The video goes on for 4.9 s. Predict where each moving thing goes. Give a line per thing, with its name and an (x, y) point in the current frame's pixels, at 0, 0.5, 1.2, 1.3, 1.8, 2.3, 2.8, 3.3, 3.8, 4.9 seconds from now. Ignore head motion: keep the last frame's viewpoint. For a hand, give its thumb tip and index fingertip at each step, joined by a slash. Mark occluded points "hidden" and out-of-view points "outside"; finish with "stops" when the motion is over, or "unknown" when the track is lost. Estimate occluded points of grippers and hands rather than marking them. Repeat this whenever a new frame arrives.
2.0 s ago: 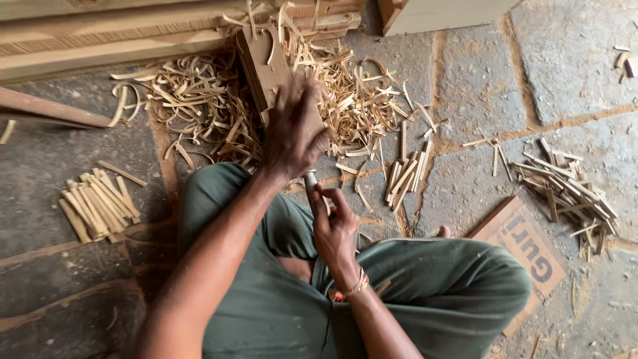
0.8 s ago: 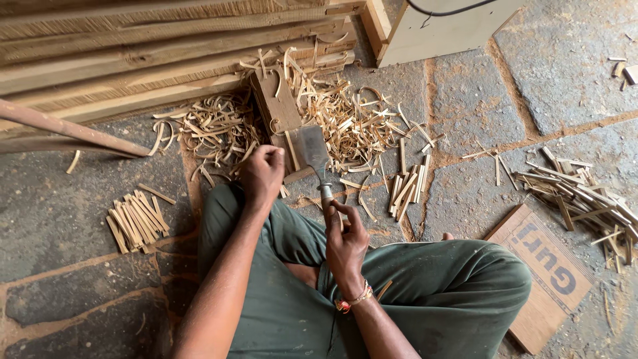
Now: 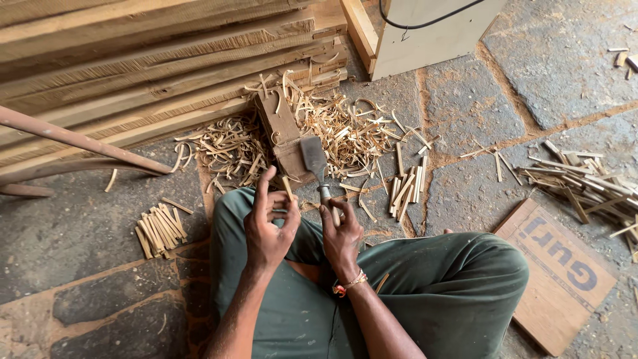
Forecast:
wide chisel with wooden handle: (322, 185) (307, 197) (307, 197) (307, 197) (307, 197) (307, 197) (307, 197) (304, 197) (306, 197) (300, 200)
thin wooden stick: (288, 188) (317, 226) (345, 230) (347, 229) (344, 228) (346, 234) (336, 227) (265, 202) (135, 203) (154, 234)
left hand: (293, 203)/(274, 172) (298, 219)/(297, 202) (308, 229)/(311, 218) (312, 234)/(316, 221) (321, 236)/(322, 225) (330, 246)/(336, 231) (325, 241)/(331, 224) (249, 195)/(256, 190) (141, 203)/(134, 202) (294, 174)/(294, 171)
right hand: (325, 207)/(331, 201) (316, 216)/(322, 195) (325, 235)/(329, 211) (322, 238)/(324, 220) (358, 219)/(354, 211) (340, 225)/(331, 219) (345, 210)/(333, 212) (301, 237)/(316, 214) (305, 235)/(318, 212) (293, 234)/(311, 218)

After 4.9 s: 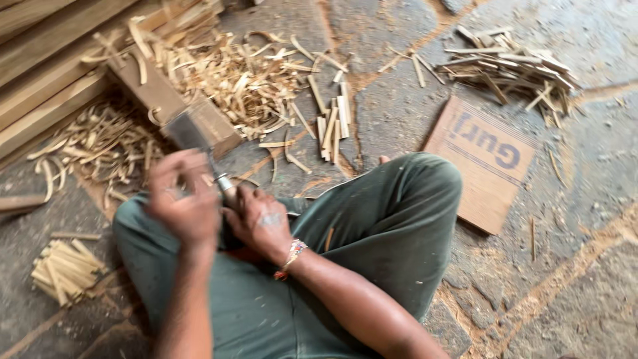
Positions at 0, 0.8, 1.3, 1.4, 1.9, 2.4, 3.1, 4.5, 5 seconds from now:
wide chisel with wooden handle: (219, 177) (214, 175) (236, 168) (242, 158) (242, 157) (249, 155) (247, 159) (269, 176) (246, 194)
thin wooden stick: (330, 130) (331, 126) (301, 161) (282, 163) (226, 163) (200, 124) (192, 127) hidden (192, 129)
left hand: (187, 155)/(184, 152) (334, 121)/(329, 119) (300, 160)/(293, 144) (275, 157)/(278, 143) (212, 157)/(216, 141) (202, 133)/(206, 128) (206, 138)/(202, 135) (207, 112)/(211, 122) (291, 185)/(266, 196)
right hand: (228, 216)/(242, 191) (217, 209)/(234, 198) (244, 192)/(247, 179) (250, 188)/(250, 182) (239, 185)/(254, 170) (249, 183)/(266, 178) (250, 187)/(267, 181) (298, 208)/(304, 185) (289, 228)/(292, 207)

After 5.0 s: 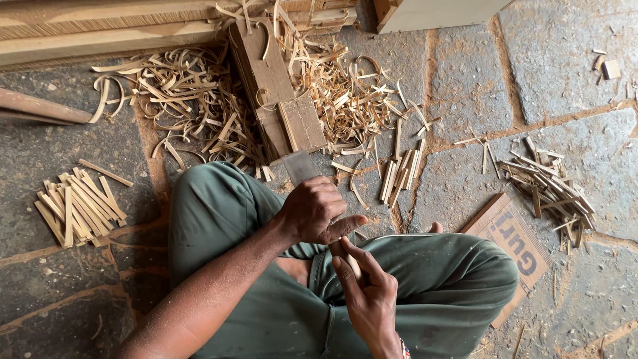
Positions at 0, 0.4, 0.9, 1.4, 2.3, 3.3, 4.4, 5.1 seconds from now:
wide chisel with wooden handle: (325, 217) (322, 215) (321, 216) (322, 215) (309, 174) (310, 166) (332, 214) (323, 202)
left hand: (364, 224)/(326, 220) (363, 222)/(324, 219) (363, 222)/(325, 219) (363, 225)/(329, 218) (336, 140)/(331, 113) (181, 82)/(148, 83) (365, 213)/(335, 206) (355, 195)/(359, 146)
right hand: (338, 262)/(344, 241) (337, 261)/(343, 239) (338, 261)/(343, 240) (337, 258)/(341, 240) (316, 199)/(318, 193) (322, 196)/(324, 186) (350, 253)/(350, 239) (338, 235)/(338, 236)

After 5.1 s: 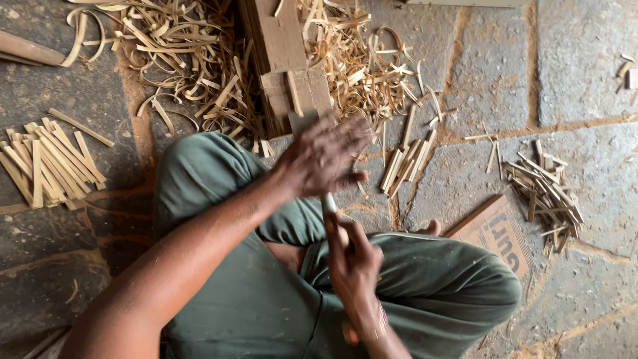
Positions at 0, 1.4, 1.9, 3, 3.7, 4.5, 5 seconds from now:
wide chisel with wooden handle: (323, 185) (335, 159) (334, 159) (322, 202) (319, 202) (330, 146) (339, 161)
thin wooden stick: (294, 95) (274, 83) (275, 83) (293, 98) (293, 98) (286, 87) (282, 81)
left hand: (357, 181)/(368, 128) (277, 88)/(272, 92) (282, 87)/(272, 83) (360, 211)/(322, 200) (339, 205)/(355, 175) (324, 105)/(320, 84) (287, 95)/(282, 100)
right hand: (334, 222)/(335, 223) (337, 188)/(338, 180) (334, 188)/(335, 181) (334, 246)/(336, 229) (326, 242)/(327, 244) (340, 179)/(338, 169) (342, 192)/(344, 181)

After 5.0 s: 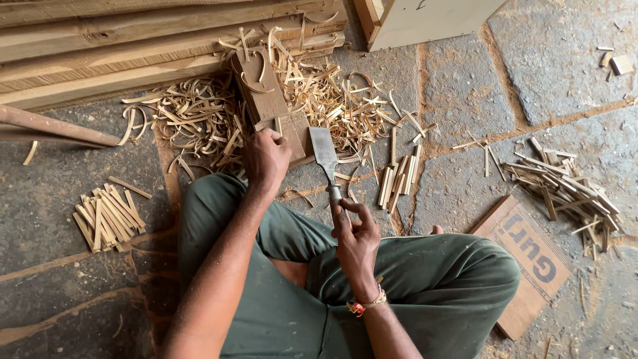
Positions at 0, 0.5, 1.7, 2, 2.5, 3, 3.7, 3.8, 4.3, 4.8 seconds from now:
wide chisel with wooden handle: (333, 184) (333, 185) (322, 220) (319, 220) (311, 181) (327, 204) (323, 215) (323, 216) (314, 191) (304, 174)
left hand: (284, 140)/(282, 145) (280, 140)/(281, 148) (350, 220)/(326, 218) (351, 228)/(353, 188) (345, 167)/(346, 119) (351, 217)/(357, 188) (357, 226)/(361, 186) (355, 214)/(362, 176) (348, 174)/(354, 134) (318, 137)/(309, 109)
right hand: (339, 211)/(342, 201) (338, 211)/(340, 204) (336, 257)/(336, 251) (328, 251)/(329, 254) (318, 206)/(319, 209) (343, 242)/(344, 233) (332, 247)/(331, 251) (331, 247)/(331, 250) (319, 217)/(320, 220) (309, 195)/(309, 192)

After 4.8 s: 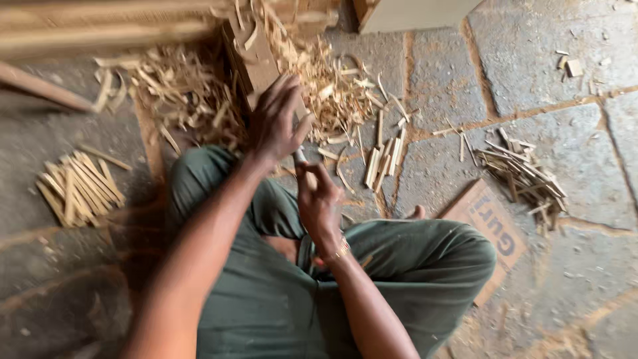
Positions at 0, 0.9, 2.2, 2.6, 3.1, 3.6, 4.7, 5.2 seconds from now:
wide chisel with wooden handle: (297, 150) (318, 167) (310, 194) (305, 187) (297, 155) (314, 154) (309, 152) (308, 154)
thin wooden stick: hidden (270, 113) (275, 114) (275, 114) (268, 111) (262, 108) (256, 120) (256, 118)
left hand: (310, 114)/(301, 86) (272, 114)/(270, 121) (342, 195)/(327, 178) (330, 189)/(340, 137) (314, 122)/(307, 85) (265, 115)/(262, 123) (254, 114)/(253, 118) (259, 116)/(252, 120)
right hand: (301, 171)/(301, 168) (322, 193)/(323, 191) (322, 221)/(324, 221) (314, 209)/(317, 217) (309, 178)/(309, 177) (320, 178)/(319, 174) (311, 175)/(312, 173) (311, 177)/(312, 177)

